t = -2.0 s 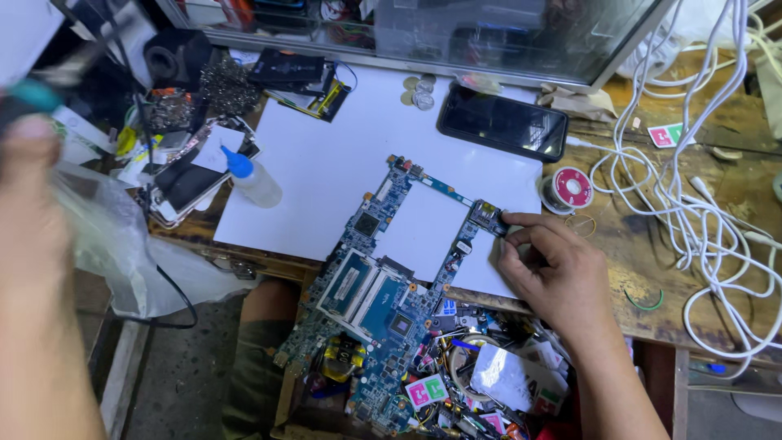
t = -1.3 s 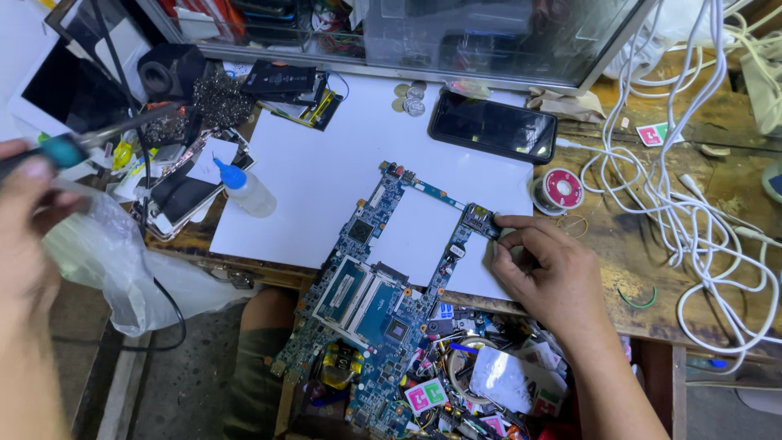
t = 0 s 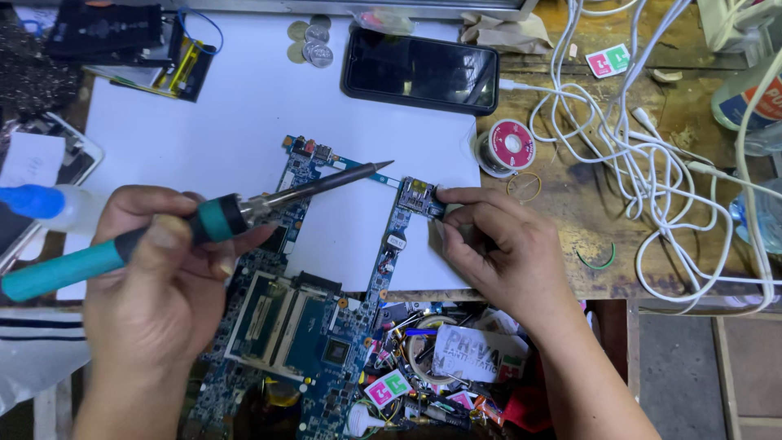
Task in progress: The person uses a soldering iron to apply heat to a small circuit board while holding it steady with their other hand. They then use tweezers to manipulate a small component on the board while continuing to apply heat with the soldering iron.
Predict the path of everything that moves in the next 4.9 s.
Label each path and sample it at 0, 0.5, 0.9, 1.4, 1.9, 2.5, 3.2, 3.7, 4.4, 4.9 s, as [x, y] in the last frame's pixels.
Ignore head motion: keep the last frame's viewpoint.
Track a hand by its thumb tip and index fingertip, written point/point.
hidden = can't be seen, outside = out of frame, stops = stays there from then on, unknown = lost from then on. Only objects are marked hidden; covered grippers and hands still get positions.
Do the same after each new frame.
teal and black soldering iron: [217, 220] [261, 217] [264, 233] [265, 242] [269, 243] [272, 239] stops
left hand: [167, 226]/[182, 215] [223, 170]/[248, 203] [238, 221]/[240, 216] [241, 220]/[236, 216] [249, 226]/[244, 211] [252, 222]/[247, 213] stops
right hand: [446, 231]/[456, 229] [438, 241]/[449, 238] [436, 240]/[447, 237] stops

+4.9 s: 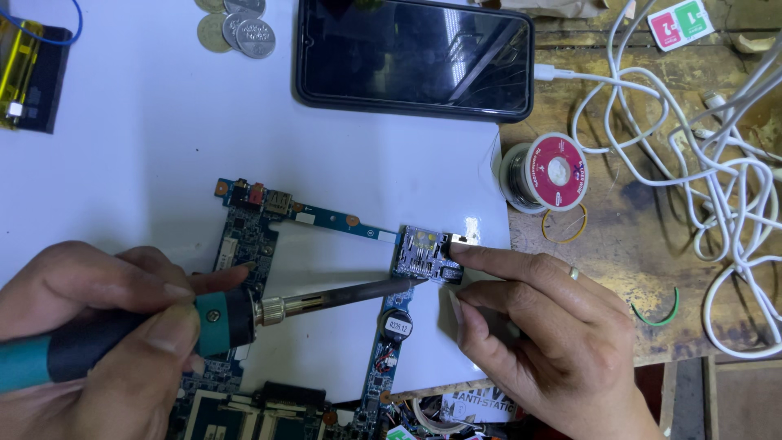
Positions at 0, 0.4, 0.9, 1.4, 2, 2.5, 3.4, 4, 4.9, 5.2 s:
left hand: [180, 301]/[169, 294] [180, 303]/[166, 309] [174, 297]/[161, 309] [170, 302]/[156, 309] [173, 302]/[154, 301] [173, 306]/[151, 297] [175, 302]/[152, 300] [165, 301]/[149, 296] [173, 284]/[163, 297] [158, 297]/[157, 305]

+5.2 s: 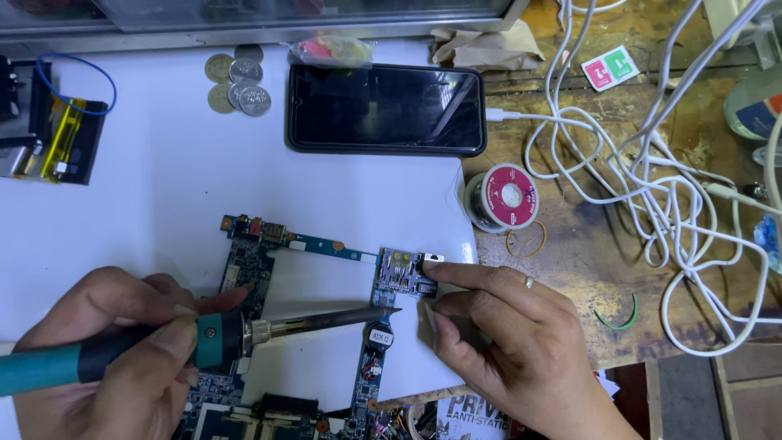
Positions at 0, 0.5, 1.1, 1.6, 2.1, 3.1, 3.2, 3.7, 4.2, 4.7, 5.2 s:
teal and black soldering iron: [213, 339] [212, 332] [211, 319] [217, 313] [219, 311] [214, 310] [213, 310] [211, 311] stops
left hand: [170, 327]/[170, 332] [178, 316]/[177, 320] [176, 302]/[169, 305] [184, 297]/[177, 298] [185, 293]/[179, 295] [178, 293]/[175, 296] [179, 292]/[175, 295] [175, 294]/[171, 298] [175, 293]/[171, 296] [173, 292]/[169, 297] [172, 291]/[165, 299]
right hand: [434, 318]/[444, 311] [438, 322]/[447, 316] [443, 330]/[456, 325] [445, 330]/[462, 326] stops

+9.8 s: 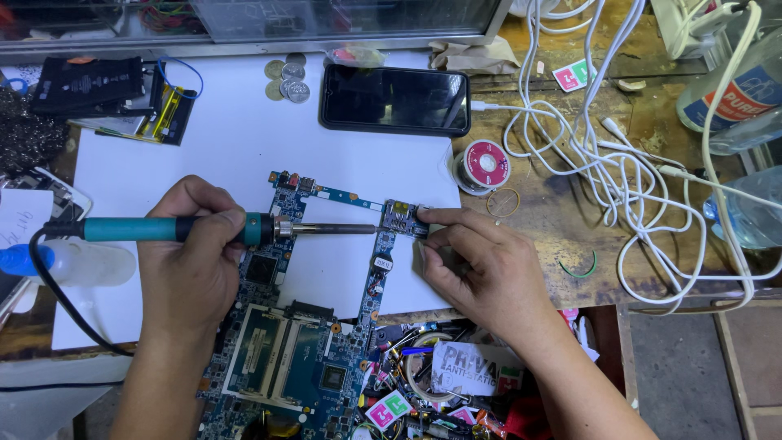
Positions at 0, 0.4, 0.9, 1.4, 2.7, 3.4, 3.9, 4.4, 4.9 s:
left hand: [233, 213]/[229, 214] [234, 213]/[232, 213] [231, 214]/[228, 215] [230, 213]/[228, 213] [235, 214]/[232, 216] [233, 215]/[230, 217] [231, 217]/[230, 218] [228, 225]/[224, 221] [232, 231]/[224, 224]

